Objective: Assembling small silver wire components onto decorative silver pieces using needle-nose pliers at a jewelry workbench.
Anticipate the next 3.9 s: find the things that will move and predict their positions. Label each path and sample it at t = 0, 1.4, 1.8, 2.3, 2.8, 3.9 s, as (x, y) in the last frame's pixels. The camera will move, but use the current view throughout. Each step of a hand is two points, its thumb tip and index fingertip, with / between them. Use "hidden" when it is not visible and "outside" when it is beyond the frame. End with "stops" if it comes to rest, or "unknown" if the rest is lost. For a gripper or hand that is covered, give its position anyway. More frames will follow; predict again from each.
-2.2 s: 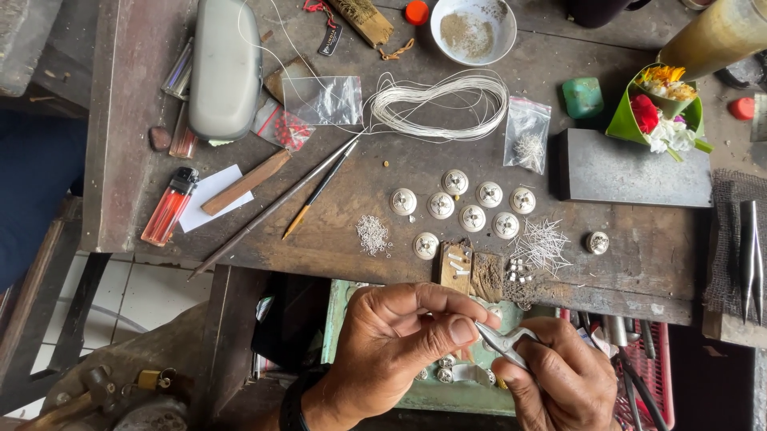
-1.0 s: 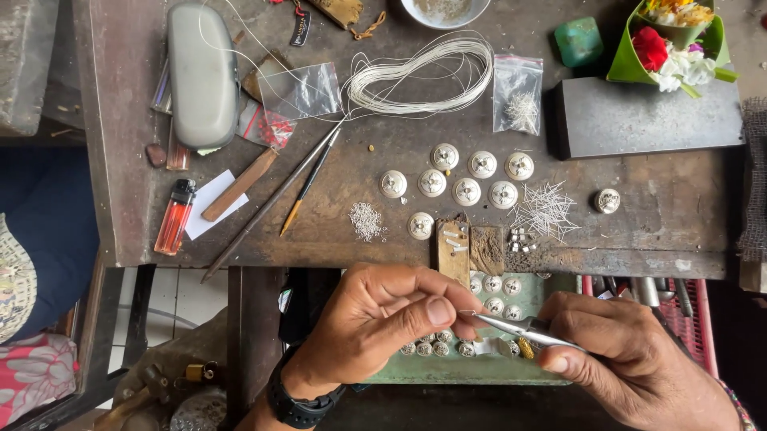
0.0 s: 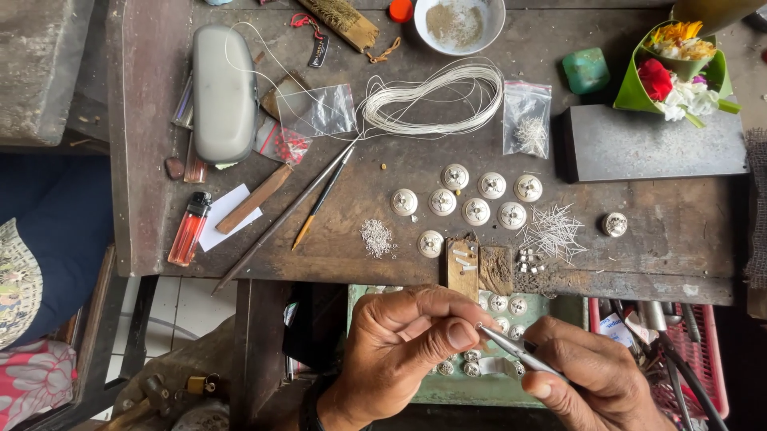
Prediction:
steel needle-nose pliers: (520, 353) (508, 354) (509, 354) (504, 351) (497, 348) (505, 357)
short silver wire piece: (478, 326) (471, 324) (471, 324) (466, 320) (463, 316) (456, 314)
left hand: (471, 331)/(482, 323) (457, 317)/(477, 325) (459, 317)/(478, 325) (454, 316)/(465, 318) (442, 305)/(461, 312) (444, 317)/(458, 304)
right hand: (530, 383)/(536, 389) (514, 385)/(527, 391) (512, 384)/(523, 387) (510, 381)/(516, 389) (514, 380)/(494, 400) (538, 378)/outside

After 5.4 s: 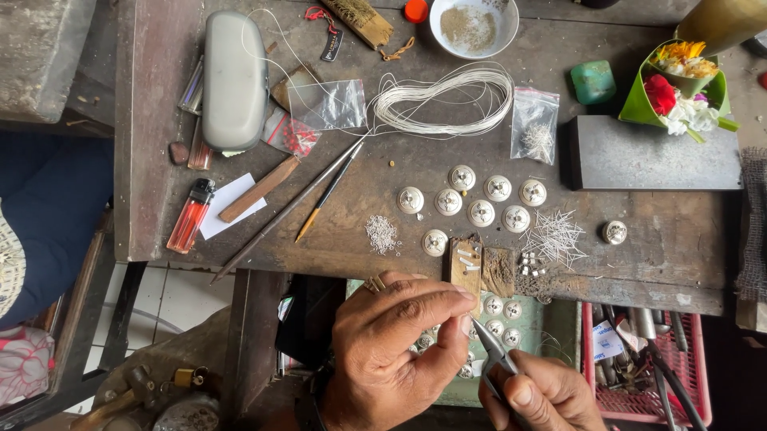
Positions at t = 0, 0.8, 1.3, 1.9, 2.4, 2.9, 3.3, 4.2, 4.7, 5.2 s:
steel needle-nose pliers: (499, 356) (489, 352) (488, 349) (494, 345) (494, 344) (498, 343) (498, 343) (505, 348) (515, 378) (665, 327)
short silver wire piece: (471, 315) (460, 314) (460, 312) (457, 309) (458, 308) (459, 306) (460, 308) hidden hidden hidden
left hand: (460, 308)/(470, 300) (450, 304)/(464, 313) (451, 303)/(465, 311) (446, 300)/(458, 310) (447, 300)/(459, 308) (444, 297)/(460, 307) (448, 296)/(463, 308) (388, 247)/(393, 241) (386, 239)/(394, 234) (557, 366)/(539, 358)
right hand: (510, 385)/(502, 426) (512, 382)/(476, 427) (508, 379)/(488, 422) (494, 371)/(493, 367) (496, 369)/(495, 368) (497, 368)/(501, 372) (500, 369)/(508, 373) (513, 376)/(526, 387) (529, 408)/(553, 419) (669, 366)/(725, 401)

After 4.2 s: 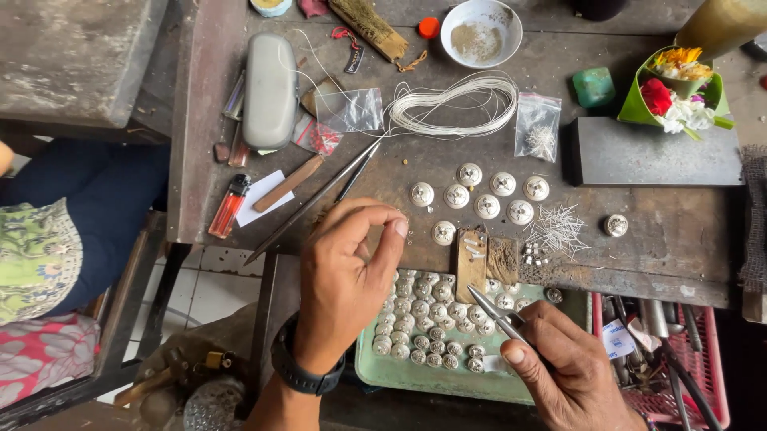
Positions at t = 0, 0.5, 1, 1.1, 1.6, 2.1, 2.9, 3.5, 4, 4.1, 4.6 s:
steel needle-nose pliers: (506, 326) (512, 348) (652, 304) (659, 307) (645, 292) (653, 294) (648, 300) (517, 323) (508, 327) stops
left hand: (398, 225)/(404, 223) (397, 219)/(405, 217) (551, 338)/(535, 331) (556, 343)/(537, 337) (545, 318)/(536, 321) (549, 322)/(542, 306) (493, 295)/(497, 300) (471, 281)/(479, 278) (473, 288)/(481, 285) stops
right hand: (512, 349)/(526, 363) (523, 373)/(548, 388) (654, 337)/(709, 372) (670, 343)/(722, 377) (664, 321)/(706, 338) (677, 322)/(720, 334) (650, 342)/(643, 315) (547, 331)/(545, 371) (536, 333)/(535, 374) stops

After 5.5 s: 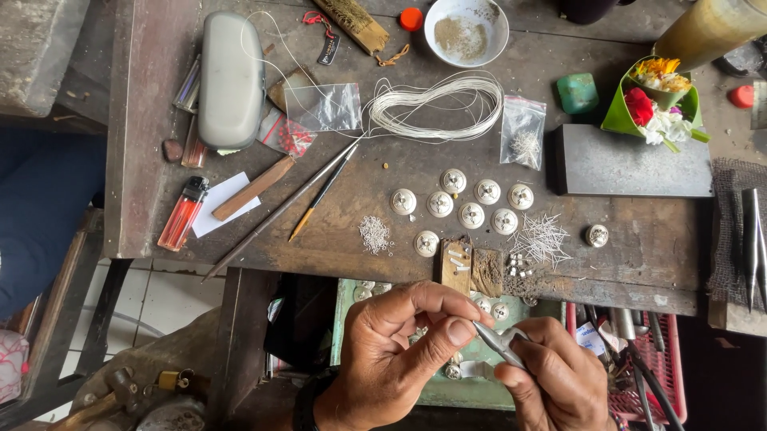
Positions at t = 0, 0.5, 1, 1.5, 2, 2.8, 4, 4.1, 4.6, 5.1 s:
steel needle-nose pliers: (506, 350) (504, 356) (512, 363) (508, 355) (507, 359) (510, 351) (527, 346) (533, 350) (546, 353) (543, 353)
short silver wire piece: (473, 321) (477, 330) (482, 340) (477, 329) (481, 336) (477, 328) (482, 322) (486, 328) (494, 335) (493, 331)
left hand: (468, 328)/(475, 321) (467, 330)/(476, 329) (474, 343)/(478, 337) (473, 342)/(473, 329) (472, 338)/(478, 333) (473, 331)/(481, 322) (479, 322)/(488, 317) (486, 332)/(496, 325) (486, 336)/(504, 329) (488, 337)/(496, 327)
right hand: (503, 373)/(505, 359) (530, 382)/(529, 412) (535, 384)/(532, 413) (505, 377)/(505, 359) (534, 386)/(508, 419) (507, 373)/(514, 360) (547, 375)/(555, 392) (559, 379)/(560, 393) (571, 379)/(570, 389) (561, 379)/(567, 394)

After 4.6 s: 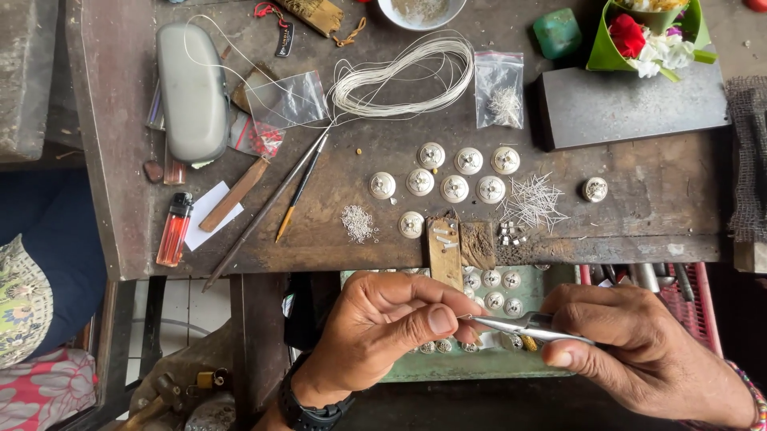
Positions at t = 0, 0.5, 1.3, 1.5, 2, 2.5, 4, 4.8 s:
steel needle-nose pliers: (527, 329) (522, 330) (521, 334) (521, 334) (507, 332) (504, 334) (502, 334) (497, 325)
short silver wire piece: (467, 317) (465, 313) (467, 319) (466, 317) (457, 311) (453, 313) (452, 315) (449, 305)
left hand: (451, 321)/(475, 310) (455, 322)/(467, 309) (455, 323)/(467, 312) (455, 324)/(466, 311) (449, 318)/(458, 307) (436, 309)/(458, 307) (438, 312)/(457, 311) (436, 306)/(450, 302)
right hand: (550, 355)/(557, 363) (538, 357)/(552, 369) (539, 358)/(553, 372) (534, 356)/(553, 369) (518, 357)/(527, 364) (514, 358)/(519, 368) (517, 358)/(523, 361) (506, 351)/(526, 359)

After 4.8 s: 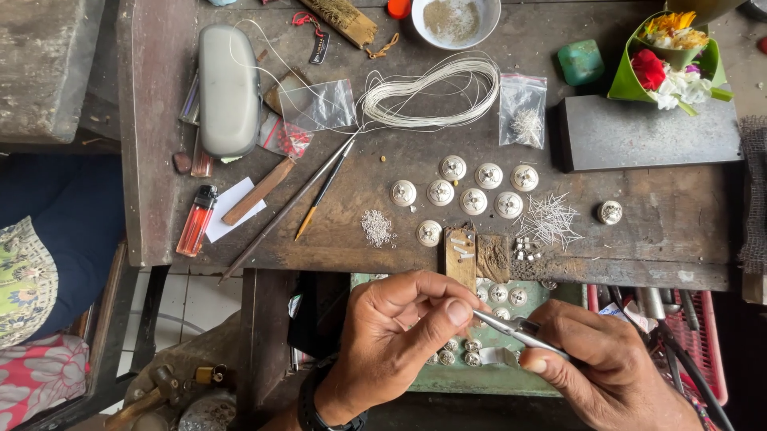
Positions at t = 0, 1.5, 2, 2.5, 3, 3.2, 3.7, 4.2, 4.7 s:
steel needle-nose pliers: (518, 334) (504, 341) (513, 347) (513, 347) (502, 348) (497, 350) (493, 350) (486, 344) (489, 342)
short silver wire piece: (473, 310) (465, 311) (471, 314) (472, 317) (465, 315) (462, 314) (457, 315) stops
left hand: (466, 309)/(476, 307) (451, 306)/(470, 309) (457, 307)/(466, 302) (459, 306)/(466, 304) (451, 307)/(456, 302) (449, 311)/(452, 301) (436, 316)/(458, 310) (442, 299)/(458, 312) (442, 299)/(458, 312)
right hand: (528, 359)/(544, 370) (536, 365)/(532, 418) (551, 361)/(571, 401) (551, 364)/(568, 405) (531, 375)/(528, 425) (520, 377)/(514, 422) (518, 379)/(506, 422) (510, 374)/(482, 410) (513, 370)/(509, 415)

